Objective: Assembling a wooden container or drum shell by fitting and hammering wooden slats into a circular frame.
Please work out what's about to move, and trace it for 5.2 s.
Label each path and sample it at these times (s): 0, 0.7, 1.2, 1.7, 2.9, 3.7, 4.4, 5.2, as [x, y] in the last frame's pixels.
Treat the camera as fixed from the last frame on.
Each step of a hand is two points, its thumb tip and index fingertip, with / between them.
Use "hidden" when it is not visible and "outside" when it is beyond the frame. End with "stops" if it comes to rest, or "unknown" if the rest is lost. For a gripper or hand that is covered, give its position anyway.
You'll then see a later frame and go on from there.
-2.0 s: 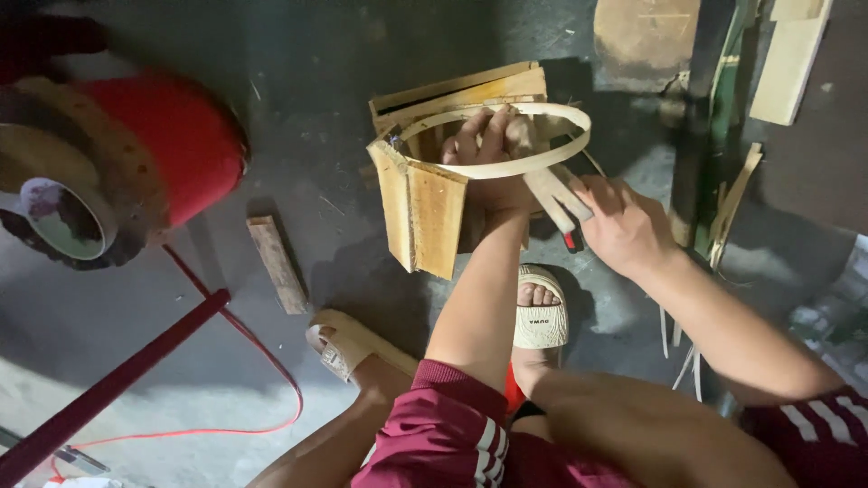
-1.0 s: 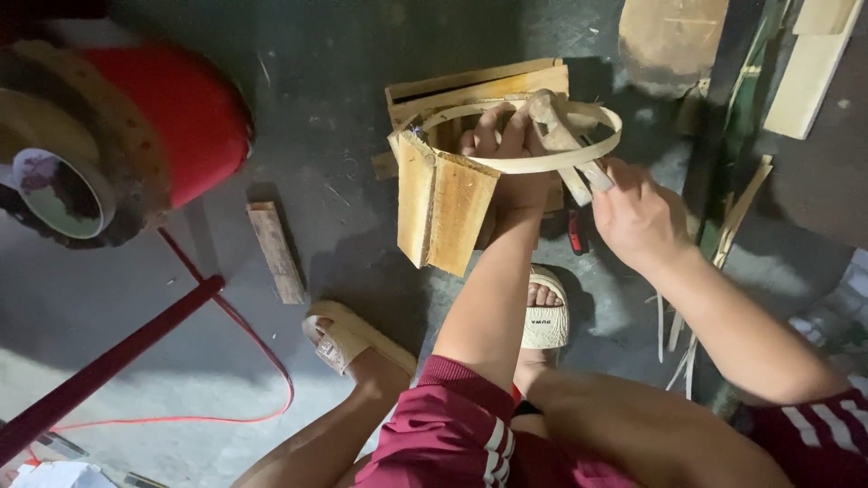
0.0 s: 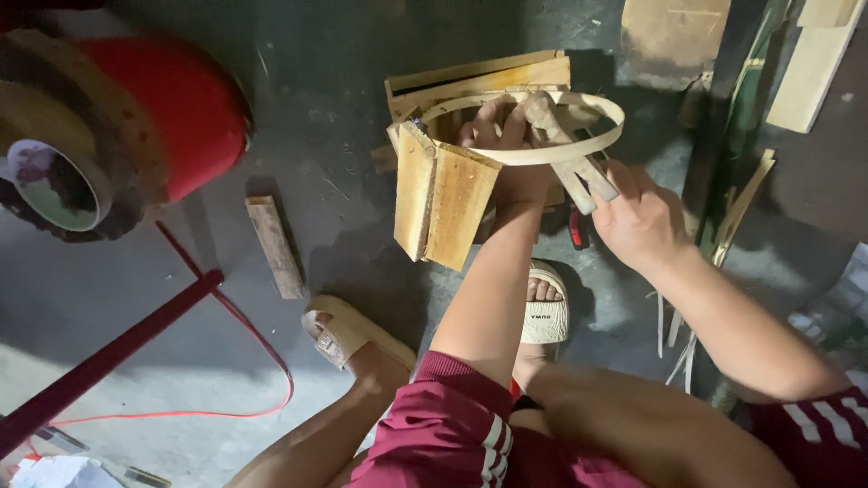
claw hammer with black grip: [606, 186] [733, 40] [673, 62] [677, 50] [656, 54] [687, 69] stops
left hand: [535, 129]/[532, 109] [536, 108]/[532, 102] [541, 110]/[530, 92] [529, 112]/[523, 101] [528, 107]/[525, 99] [524, 93]/[526, 88] stops
right hand: [591, 182]/[602, 162] [706, 51]/[709, 45] [619, 64]/[641, 53] [604, 66]/[647, 40] [641, 54]/[640, 9] [576, 95]/[563, 95] [576, 87]/[566, 88] [586, 81]/[570, 89]

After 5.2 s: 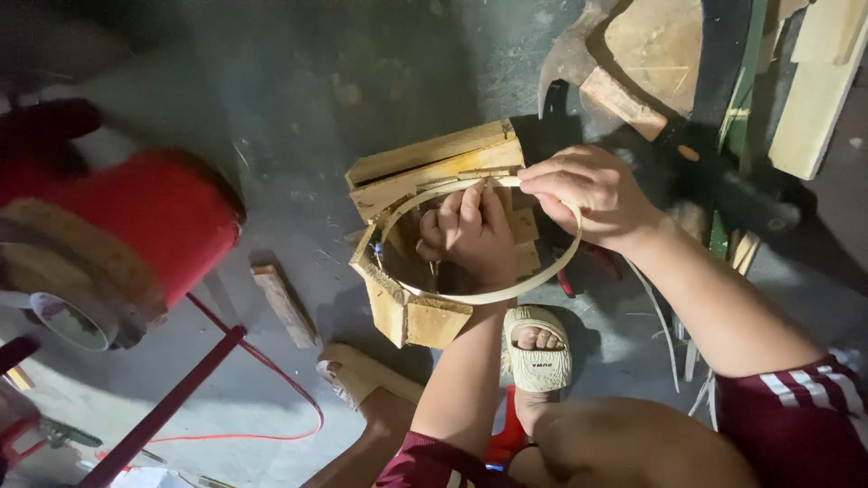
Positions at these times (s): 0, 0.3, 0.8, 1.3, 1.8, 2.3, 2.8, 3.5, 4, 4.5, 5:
bamboo hoop with attached wooden slats: [458, 252] [459, 253] [452, 250] [464, 253] [456, 246] [454, 238] [418, 225] [439, 244] [437, 243] [433, 246] [430, 239]
left hand: [484, 181]/[483, 180] [487, 180]/[483, 180] [491, 177]/[480, 177] [520, 203]/[484, 193] [479, 322]/[468, 318] [457, 297]/[452, 282] [407, 284]/[382, 274] [471, 257]/[472, 252] [492, 206]/[495, 203] [490, 206]/[493, 206] [487, 207]/[489, 196]
right hand: [539, 188]/[526, 192] [541, 186]/[528, 191] [537, 187]/[529, 193] [542, 186]/[531, 194] [547, 180]/[539, 181] [553, 204]/[541, 200] [524, 245]/[521, 252] [522, 254]/[523, 253] [520, 248]/[522, 244] [527, 248]/[522, 245] [660, 144]/[690, 101]

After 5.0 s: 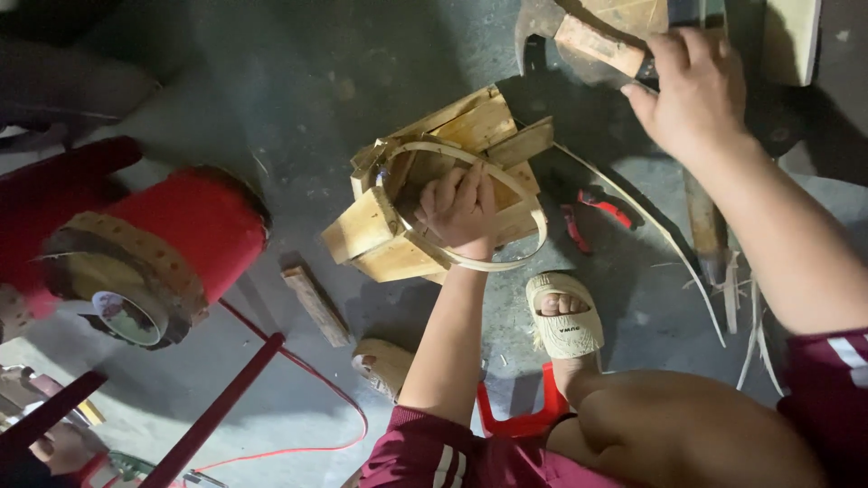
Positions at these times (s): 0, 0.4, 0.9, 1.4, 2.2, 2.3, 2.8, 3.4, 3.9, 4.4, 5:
claw hammer with black grip: [651, 68] [647, 65] [625, 199] [624, 205] [620, 212] [632, 206] [628, 211] [629, 207] [638, 209] [626, 197] [633, 203]
left hand: [479, 175]/[479, 162] [482, 172]/[480, 163] [487, 181]/[483, 167] [490, 176]/[487, 175] [498, 180]/[492, 171] [493, 181]/[491, 173] [494, 171]/[491, 175] [492, 175]/[484, 178] [500, 181]/[475, 164] [508, 176]/[475, 161] [500, 180]/[480, 162]
right hand: [637, 86]/[653, 37] [642, 84]/[654, 51] [616, 186]/[621, 183] [610, 192]/[619, 194] [597, 200]/[618, 197] [609, 205]/[620, 186] [600, 198]/[572, 198] [606, 201]/[617, 189] [607, 202]/[580, 204] [613, 196]/[612, 177] [620, 192]/[622, 185]

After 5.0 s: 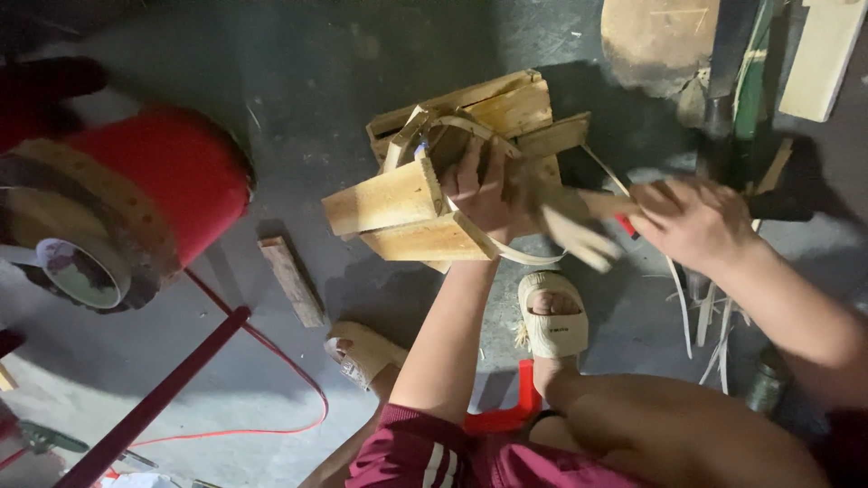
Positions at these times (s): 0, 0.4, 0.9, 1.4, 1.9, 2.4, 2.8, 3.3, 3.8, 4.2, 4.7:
claw hammer with black grip: [648, 206] [647, 202] [644, 191] [648, 207] [712, 99] [726, 60] stops
bamboo hoop with attached wooden slats: [438, 197] [438, 196] [436, 197] [441, 198] [448, 193] [453, 184] [438, 202] [441, 185] [440, 183] [415, 154] [427, 168]
pale flat wooden slat: [818, 64] [818, 64] [818, 64] [818, 64] [818, 64] [818, 64] [818, 64] [818, 64] [818, 64] [818, 64] [841, 32]
left hand: [517, 164]/[501, 140] [517, 162]/[498, 138] [518, 165]/[508, 142] [521, 159]/[502, 141] [532, 184]/[500, 145] [410, 270]/[290, 239] [380, 256]/[321, 228] [367, 254]/[322, 231] [382, 246]/[322, 208] [382, 208]/[328, 173] [398, 244]/[363, 198]
right hand: [637, 193]/[643, 185] [636, 197]/[638, 185] [613, 177]/[585, 169] [629, 191]/[626, 184] [694, 90]/[706, 57] [580, 222]/[557, 142] [540, 257]/[531, 243] [572, 188]/[565, 182] [554, 187]/[557, 173] [610, 168]/[618, 137] [824, 68]/[863, 60]

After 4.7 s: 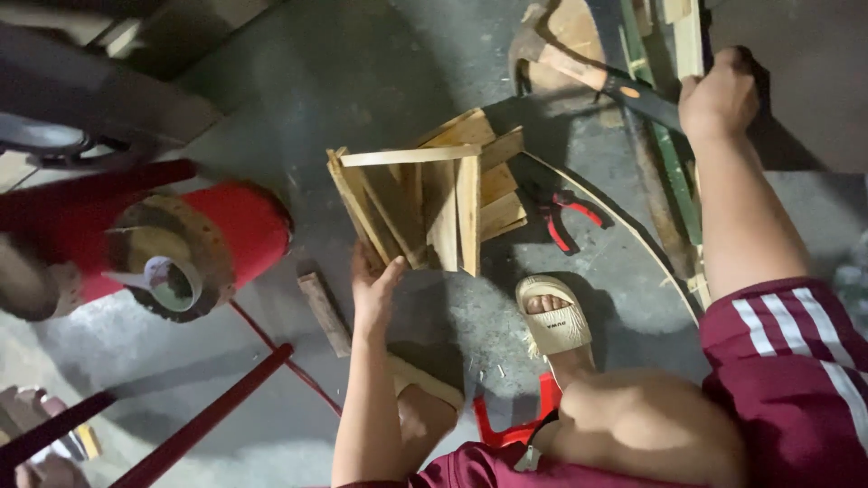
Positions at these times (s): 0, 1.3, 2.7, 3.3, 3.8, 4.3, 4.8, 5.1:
pale flat wooden slat: [690, 54] [473, 210] [465, 191] [462, 193] [463, 204] stops
left hand: [396, 263]/[368, 237] [381, 273]/[341, 271] [414, 282]/[380, 281] [428, 287]/[375, 260] [426, 288]/[379, 260] [427, 295]/[382, 269] stops
right hand: [695, 79]/[720, 67] [482, 240]/[496, 220] [464, 263]/[453, 229] [462, 263]/[443, 229] [470, 201]/[473, 153] [450, 211]/[455, 175] [459, 234]/[450, 200] [461, 145]/[464, 90]

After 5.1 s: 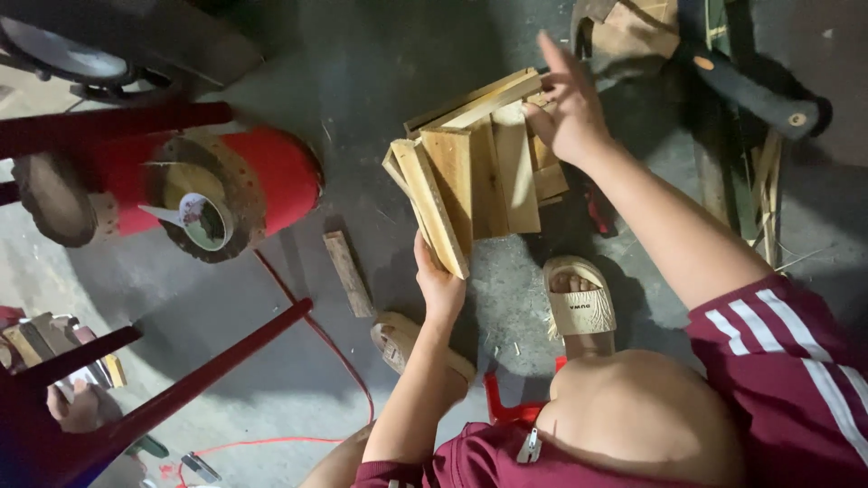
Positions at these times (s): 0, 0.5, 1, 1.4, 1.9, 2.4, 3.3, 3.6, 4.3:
left hand: [459, 259]/[423, 228] [462, 256]/[428, 231] [473, 259]/[417, 235] [515, 299]/[518, 307] [518, 268]/[539, 229] [496, 224]/[505, 193] [507, 225]/[506, 198] [510, 273]/[497, 258] [486, 254]/[473, 236]
right hand: [527, 104]/[546, 38] [532, 104]/[532, 97] stops

